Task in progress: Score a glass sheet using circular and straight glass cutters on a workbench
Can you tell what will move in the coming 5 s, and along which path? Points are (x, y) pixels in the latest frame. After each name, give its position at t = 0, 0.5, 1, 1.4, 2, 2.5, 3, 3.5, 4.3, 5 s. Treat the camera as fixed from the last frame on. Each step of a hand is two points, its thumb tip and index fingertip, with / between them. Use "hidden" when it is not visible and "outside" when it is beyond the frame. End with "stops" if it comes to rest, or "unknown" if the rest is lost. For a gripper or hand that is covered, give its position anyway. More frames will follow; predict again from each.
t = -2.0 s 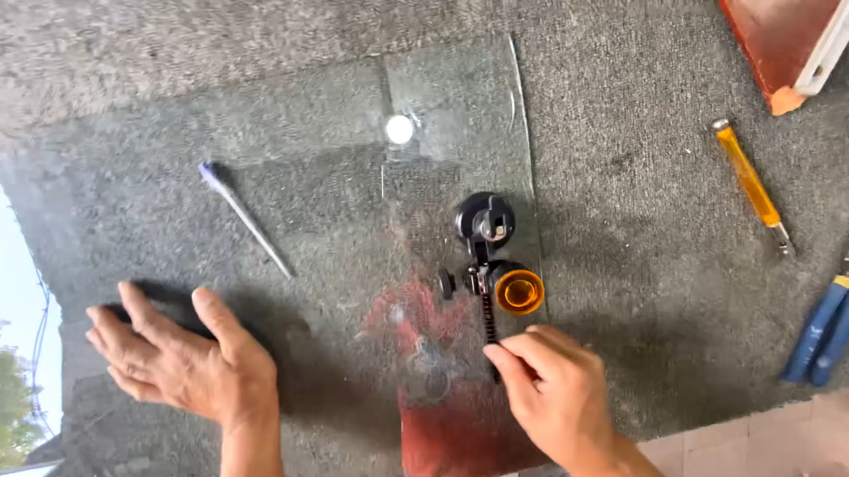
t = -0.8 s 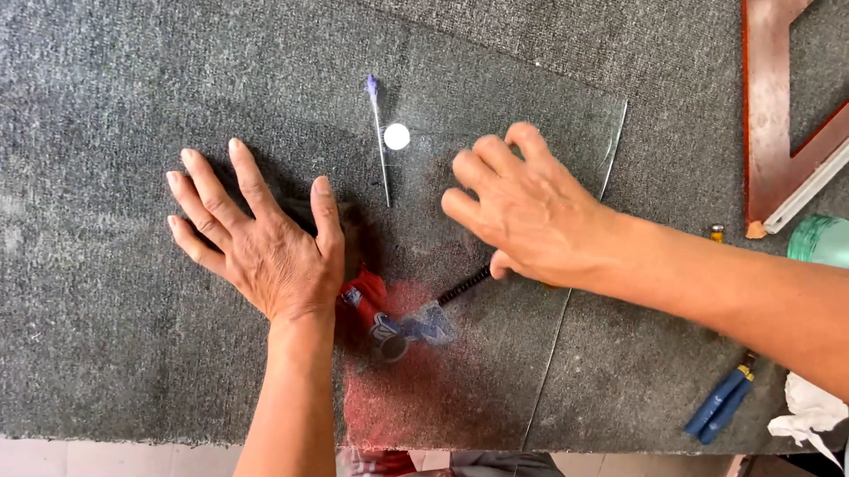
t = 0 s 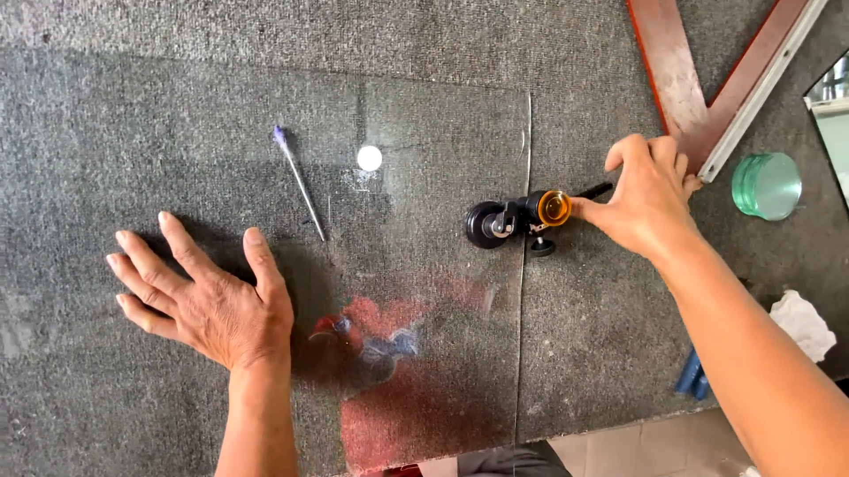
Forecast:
black circular glass cutter with orange knob: (528, 215) (521, 227) (544, 229) (507, 244) (502, 240) (306, 297) (230, 288) (233, 283) (534, 343) (520, 311)
yellow-handled straight glass cutter: (669, 232) (669, 232) (669, 232) (669, 232) (669, 232) (658, 230) (531, 250) (602, 247) (652, 254) (652, 254)
left hand: (253, 231)/(161, 217) (263, 231)/(171, 216) (418, 256)/(348, 214) (510, 257)/(494, 196) (489, 248)/(487, 215) (326, 318)/(302, 306) (256, 296)/(226, 298) (255, 295)/(231, 295) (523, 370)/(529, 342) (491, 329)/(491, 276)
right hand: (564, 205)/(611, 168) (554, 233)/(604, 202) (592, 213)/(620, 182) (497, 236)/(505, 215) (495, 253)/(518, 230) (667, 250)/(683, 252) (543, 267)/(556, 258) (612, 256)/(623, 254) (579, 291)/(574, 293) (587, 296)/(588, 293)

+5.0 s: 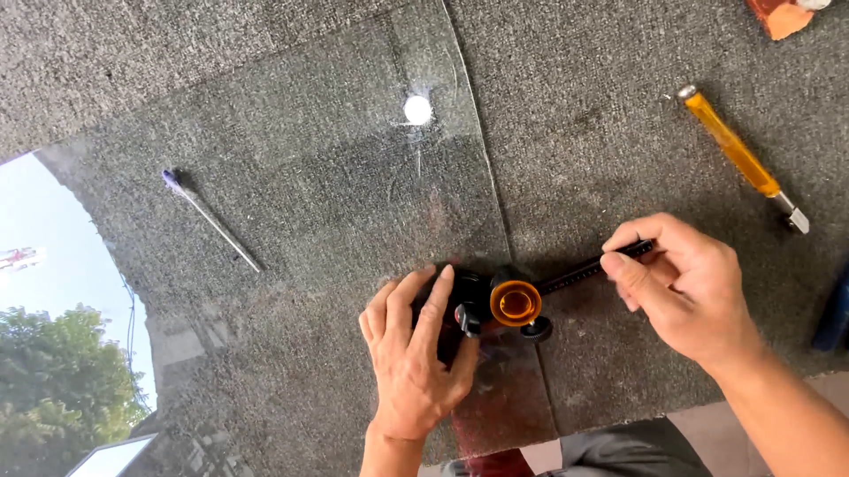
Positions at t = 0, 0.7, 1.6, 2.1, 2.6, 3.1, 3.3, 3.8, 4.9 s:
black circular glass cutter with orange knob: (504, 302) (504, 301) (482, 276) (459, 273) (486, 275) (519, 309) (517, 309) (513, 307) (504, 297)
left hand: (470, 332)/(448, 270) (459, 311)/(446, 270) (461, 310)/(435, 267) (444, 320)/(423, 279) (452, 318)/(427, 277) (464, 315)/(438, 274) (463, 310)/(439, 269) (449, 311)/(442, 267) (471, 326)/(437, 269)
right hand: (607, 261)/(610, 255) (622, 247)/(616, 242) (543, 142)/(536, 132) (461, 131)/(460, 112) (535, 141)/(540, 115) (633, 266)/(637, 258) (629, 268)/(632, 257) (621, 266)/(625, 255) (609, 254)/(604, 251)

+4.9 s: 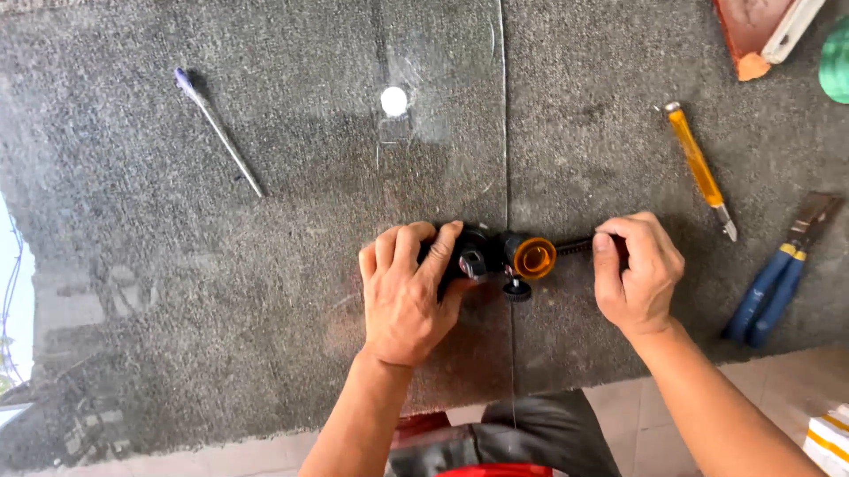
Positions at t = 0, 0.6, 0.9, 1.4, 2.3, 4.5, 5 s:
black circular glass cutter with orange knob: (509, 257) (501, 254) (478, 262) (488, 252) (510, 249) stops
purple-tipped oil swab: (220, 133) (220, 133) (220, 133) (220, 133) (224, 162) (553, 213) (546, 318)
left hand: (472, 283)/(457, 221) (474, 286)/(461, 223) (473, 287)/(459, 224) (486, 286)/(462, 223) (233, 267)/(144, 270) (258, 240)/(197, 217) (240, 257)/(165, 253)
right hand: (604, 231)/(599, 230) (513, 285)/(524, 253) (459, 300)/(474, 265) (459, 244)/(506, 262) (294, 131)/(275, 157) (597, 200)/(586, 206) (589, 336)/(576, 328)

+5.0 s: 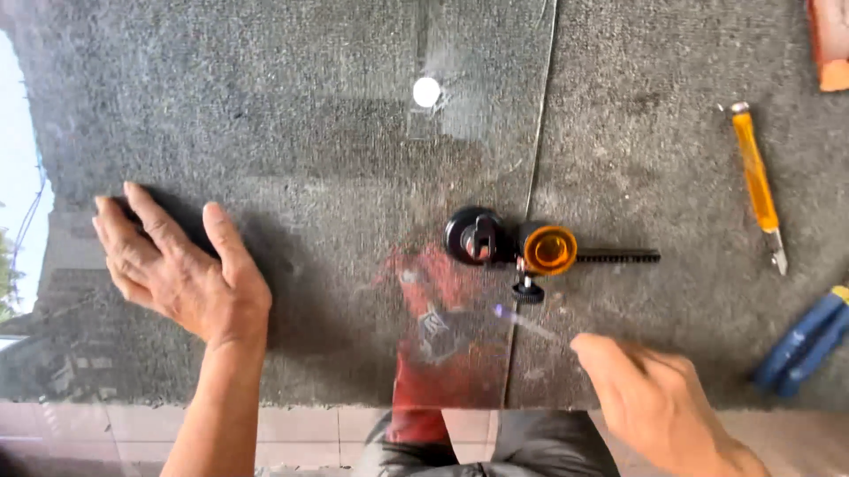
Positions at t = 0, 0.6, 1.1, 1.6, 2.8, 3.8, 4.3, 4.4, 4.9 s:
black circular glass cutter with orange knob: (523, 248) (523, 248) (523, 248) (523, 248) (523, 248) (507, 228) (502, 250) (500, 254) (495, 275)
purple-tipped oil swab: (547, 333) (504, 332) (411, 272) (499, 330) outside outside stops
right hand: (593, 361)/(580, 349) (536, 364)/(531, 364) (417, 315)/(412, 321) (519, 374)/(518, 370) outside (628, 241)/(605, 250) unknown

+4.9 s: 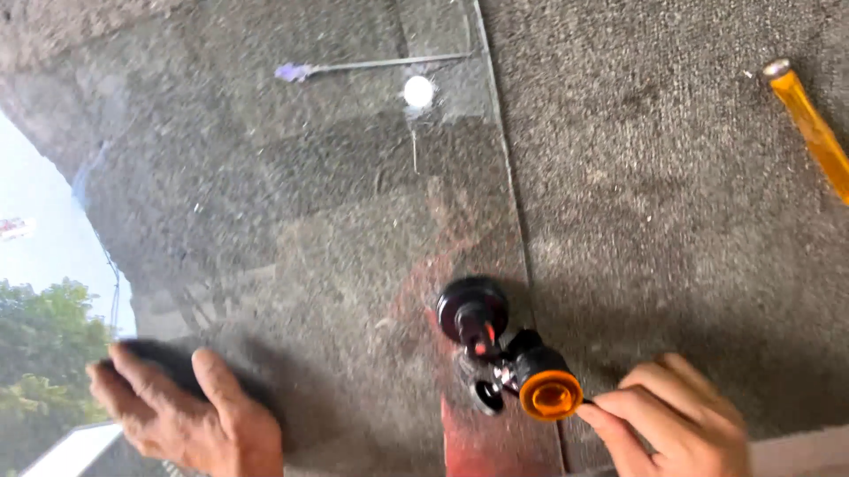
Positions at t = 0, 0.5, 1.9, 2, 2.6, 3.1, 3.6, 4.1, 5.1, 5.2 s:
black circular glass cutter with orange knob: (511, 360) outside (487, 312) (502, 306) (522, 335) (503, 405) (494, 357) (500, 375) (202, 311) (203, 311)
yellow-handled straight glass cutter: (815, 135) (815, 135) (815, 135) (815, 135) (815, 135) (815, 135) (815, 135) (815, 135) (594, 313) (564, 317)
left hand: (202, 353)/(110, 348) (183, 380)/(87, 378) (175, 376)/(80, 376) (180, 375)/(80, 375) (191, 373)/(87, 375) (482, 390)/(385, 319) (499, 348)/(458, 317) (505, 408)/(479, 376) (238, 341)/(200, 356) (242, 343)/(206, 357)
right hand: (581, 392)/(601, 407) outside (530, 234)/(597, 124) (559, 243)/(637, 155) (562, 330)/(676, 274) (486, 393)/(494, 310) (453, 372)/(464, 335) (842, 249)/outside (624, 367)/(638, 338) (598, 358)/(609, 332)

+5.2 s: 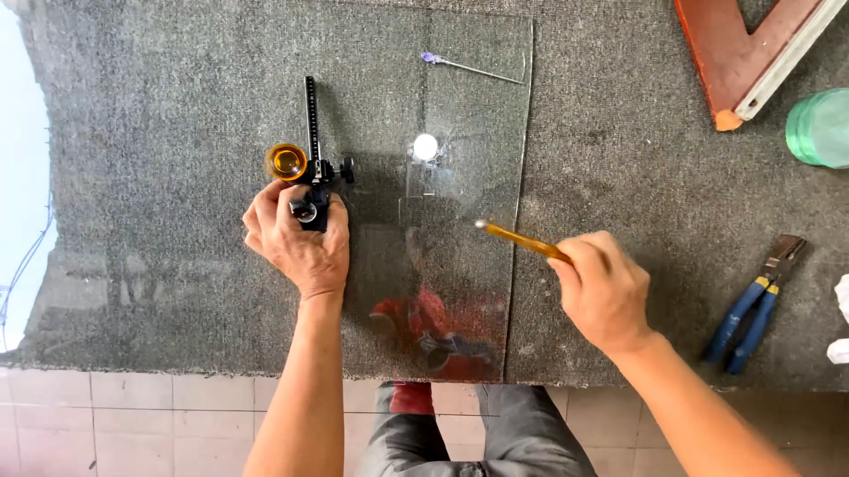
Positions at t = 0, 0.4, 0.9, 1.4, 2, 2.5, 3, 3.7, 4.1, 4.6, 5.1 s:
black circular glass cutter with orange knob: (310, 175) (311, 175) (313, 168) (314, 174) (491, 302) (495, 297) (499, 311) (504, 315) stops
yellow-handled straight glass cutter: (536, 245) (662, 210) (675, 200) stops
left hand: (330, 203)/(311, 197) (334, 198)/(310, 188) (348, 200)/(312, 183) (341, 214)/(314, 192) (485, 322)/(482, 305) (484, 322)/(480, 301) (484, 325)/(485, 291) (459, 306)/(472, 283) (480, 303)/(469, 281) (471, 300)/(471, 282) (476, 318)/(470, 280)
right hand: (553, 260)/(562, 247) (668, 229)/(682, 224) (688, 214)/(699, 210) (693, 217)/(707, 211) (672, 222)/(692, 214) (635, 243)/(657, 222) (548, 300)/(561, 291) (571, 312)/(573, 301) (565, 319)/(573, 312) (564, 316)/(570, 310) (569, 312)/(574, 307)

